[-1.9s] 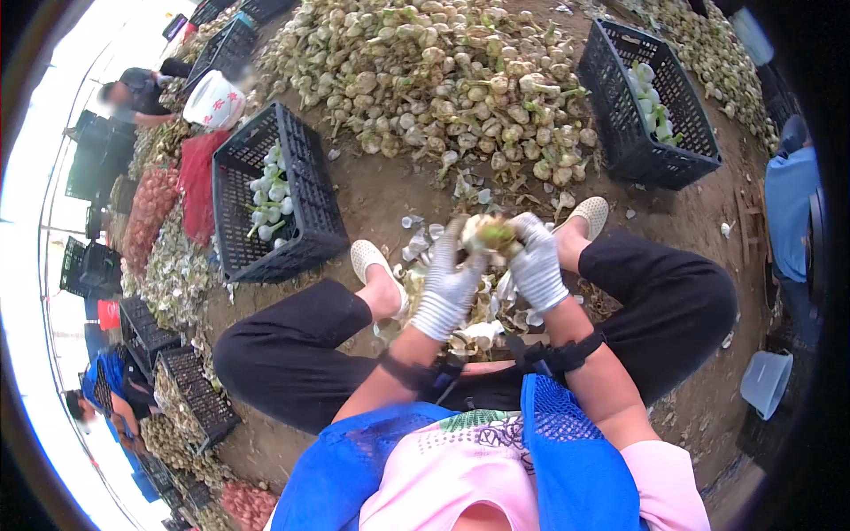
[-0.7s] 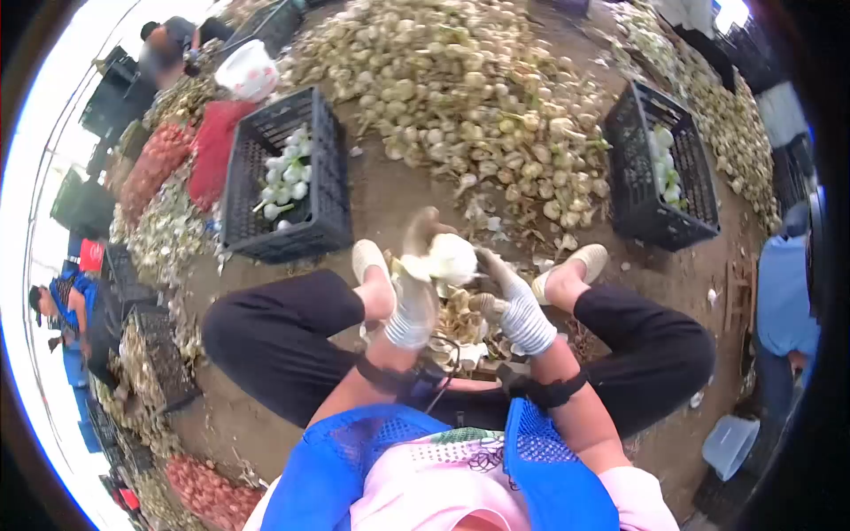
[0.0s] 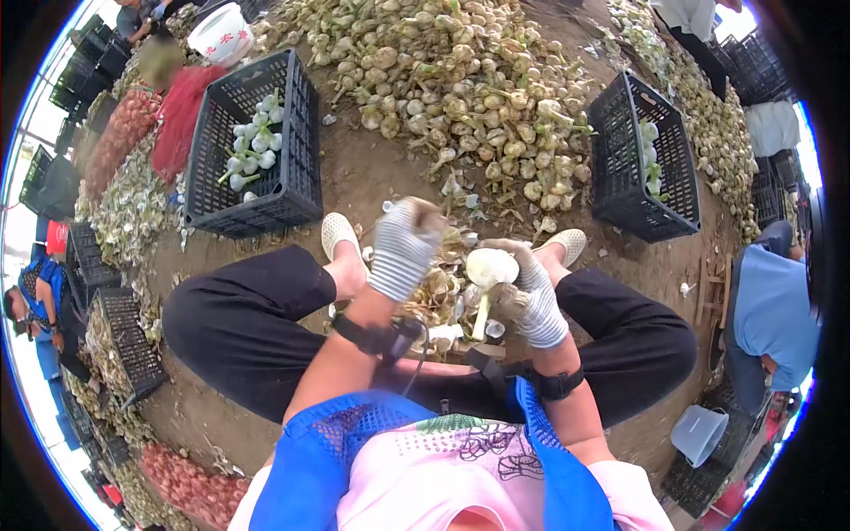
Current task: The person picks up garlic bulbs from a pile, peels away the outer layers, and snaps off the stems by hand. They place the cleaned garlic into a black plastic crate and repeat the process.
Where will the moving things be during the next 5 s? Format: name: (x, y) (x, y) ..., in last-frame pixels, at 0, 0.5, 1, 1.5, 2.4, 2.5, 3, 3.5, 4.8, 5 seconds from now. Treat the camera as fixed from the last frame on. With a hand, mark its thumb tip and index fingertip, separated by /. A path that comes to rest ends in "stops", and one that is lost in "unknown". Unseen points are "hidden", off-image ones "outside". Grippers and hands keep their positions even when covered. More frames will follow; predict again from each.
garlic bulb: (490, 269) (493, 271) (490, 269) (523, 277) (520, 286) (514, 285) (598, 224) hidden hidden hidden
left hand: (440, 222)/(437, 217) (440, 224)/(438, 221) (483, 247)/(478, 249) (427, 216)/(429, 215) (456, 226)/(451, 217) (466, 241)/(462, 223) (442, 239)/(444, 234) (442, 144)/(442, 124) (488, 273)/(483, 222) (487, 275)/(474, 236)
right hand: (489, 282)/(490, 245) (503, 299)/(499, 254) (523, 245)/(482, 255) (540, 247)/(503, 251) (558, 247)/(504, 260) (556, 245)/(504, 257) (597, 234)/(576, 225) (522, 232)/(509, 238) (503, 245)/(497, 233) (499, 249)/(492, 250)

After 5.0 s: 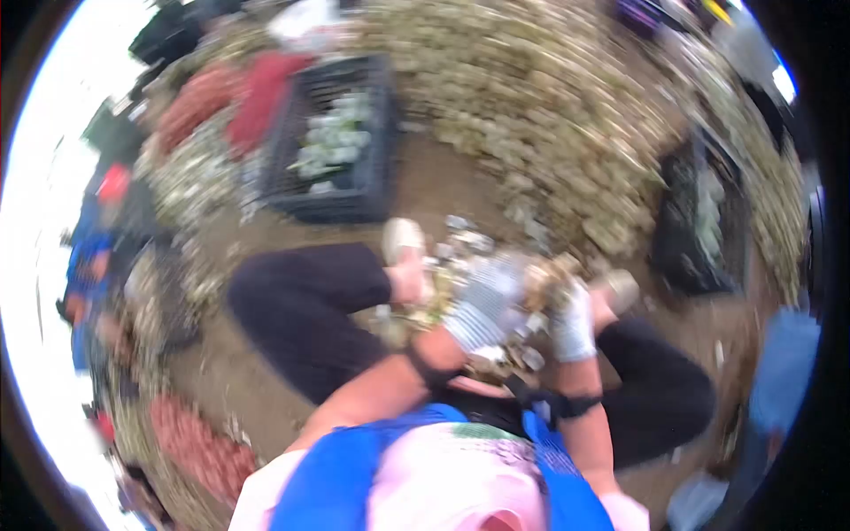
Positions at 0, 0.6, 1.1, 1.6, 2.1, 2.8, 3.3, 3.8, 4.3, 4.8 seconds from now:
garlic bulb: (542, 279) (515, 269) (497, 279) (496, 281) (541, 285) (542, 288) (523, 275) (535, 290) (519, 284) (512, 287)
left hand: (539, 306)/(535, 268) (493, 315)/(480, 271) (507, 304)/(503, 257) (489, 315)/(494, 246) (525, 300)/(526, 265) (518, 294)/(522, 255) (530, 291)/(518, 243) (527, 319)/(533, 266) (522, 295)/(519, 256) (514, 262)/(517, 255)
right hand: (554, 283)/(547, 283) (548, 273)/(547, 256) (539, 284)/(535, 275) (535, 289)/(540, 275) (541, 307)/(546, 268) (554, 309)/(549, 269) (547, 289)/(547, 276) (554, 277)/(544, 281) (540, 296)/(537, 288) (547, 291)/(543, 284)

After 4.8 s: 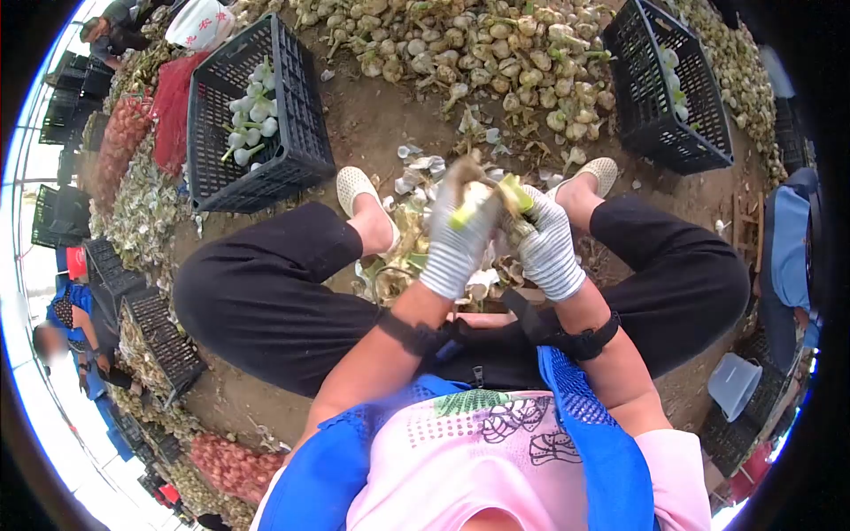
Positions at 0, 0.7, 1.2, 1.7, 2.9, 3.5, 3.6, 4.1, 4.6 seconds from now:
garlic bulb: (481, 199) (526, 185) (501, 201) (554, 174) hidden hidden hidden hidden hidden
garlic bulb: hidden hidden hidden hidden hidden (362, 182) (350, 178) (316, 245) (299, 267)
left hand: (474, 168)/(475, 161) (510, 196)/(500, 156) (468, 183)/(466, 181) (444, 230)/(437, 200) (469, 179)/(455, 167) (368, 231)/(331, 200) (362, 250)/(322, 219) (335, 327)/(262, 327) (313, 332)/(258, 321)
right hand: (523, 193)/(516, 186) (538, 199)/(532, 160) (527, 209)/(502, 180) (568, 200)/(538, 203) (502, 21)/(497, 10) (379, 175)/(370, 179) (384, 170)/(379, 159) (336, 196)/(323, 191) (326, 252)/(314, 230)

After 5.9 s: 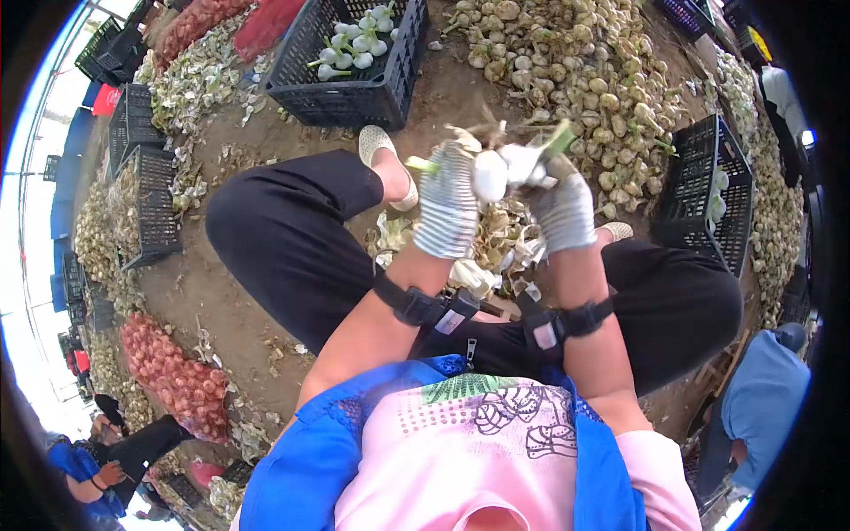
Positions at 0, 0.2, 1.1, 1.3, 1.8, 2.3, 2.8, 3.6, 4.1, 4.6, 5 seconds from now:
garlic bulb: (489, 174) (455, 173) (523, 210) (544, 198) (539, 210) (557, 230) (541, 185) hidden hidden hidden hidden
garlic bulb: hidden hidden hidden hidden hidden hidden hidden hidden hidden (448, 108) (452, 145)
left hand: (461, 137)/(480, 135) (418, 133)/(458, 130) (477, 178)/(472, 176) (471, 171)/(459, 156) (498, 160)/(495, 152) (505, 164)/(506, 161) (532, 169)/(529, 164) (493, 161)/(494, 162) (475, 161)/(465, 160) (460, 133)/(436, 91) (433, 188)/(426, 146)
right hand: (549, 159)/(539, 152) (520, 191)/(521, 176) (528, 218)/(522, 182) (559, 213)/(543, 175) (553, 220)/(541, 188) (577, 229)/(546, 202) (587, 217)/(564, 196) (536, 170)/(536, 146) (536, 93)/(536, 82) (463, 96)/(450, 100) (463, 142)/(454, 135)

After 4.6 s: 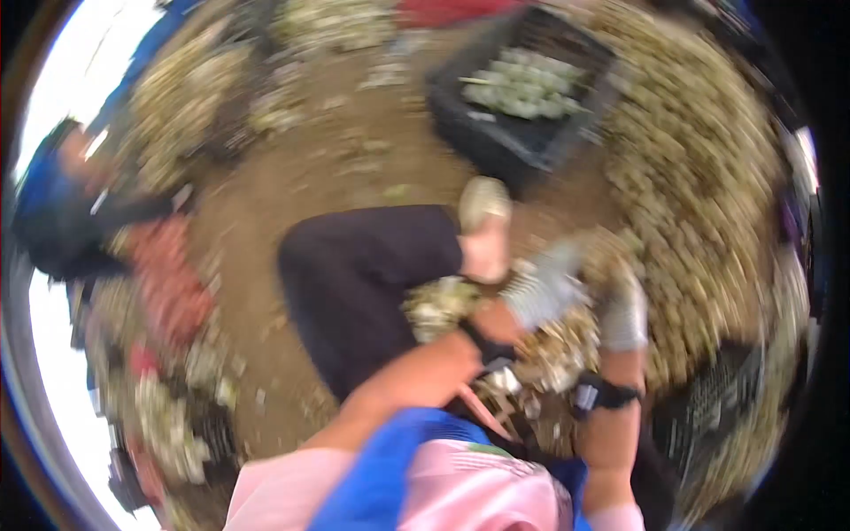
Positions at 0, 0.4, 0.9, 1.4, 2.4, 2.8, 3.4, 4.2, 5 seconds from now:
garlic bulb: (600, 259) (587, 310) (584, 302) (563, 359) (596, 354) (575, 365) (573, 373) (574, 375) (580, 380)
left hand: (595, 292)/(604, 240) (549, 338)/(572, 304) (540, 331)/(558, 304) (558, 338)/(578, 335) (585, 361)/(594, 314) (571, 341)/(572, 335) (559, 337)/(558, 331) (560, 365)/(570, 342) (554, 371)/(557, 355)
right hand: (621, 264)/(604, 250) (595, 309)/(589, 291) (600, 293)/(584, 281) (585, 377)/(584, 349) (591, 369)/(609, 331) (578, 381)/(588, 345) (574, 397)/(586, 357) (580, 402)/(587, 350) (572, 391)/(582, 342)

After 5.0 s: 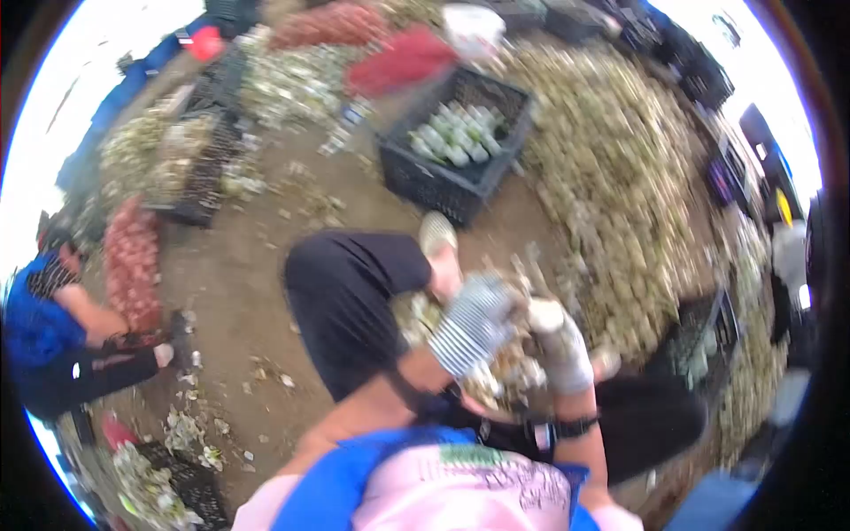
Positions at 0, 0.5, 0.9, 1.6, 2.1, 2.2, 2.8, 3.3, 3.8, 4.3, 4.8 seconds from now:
garlic bulb: hidden hidden hidden hidden (526, 246) (519, 255) (535, 284) (535, 298) (528, 306) (551, 292) (510, 288)
left hand: (518, 311)/(515, 295) (430, 195)/(428, 193) (498, 280)/(501, 262) (517, 318)/(513, 305) (527, 266)/(516, 249) (534, 267)/(518, 236) (532, 305)/(529, 255) (533, 320)/(532, 272) (532, 294)/(529, 292) (544, 279)/(536, 270) (496, 265)/(514, 261)
right hand: (538, 321)/(533, 291) (484, 117)/(482, 105) (511, 301)/(501, 294) (572, 218)/(575, 210) (546, 237)/(532, 235) (540, 253)/(526, 250) (550, 279)/(548, 278) (549, 293)/(548, 290) (544, 319)/(541, 314) (550, 305)/(541, 290) (550, 312)/(554, 291)

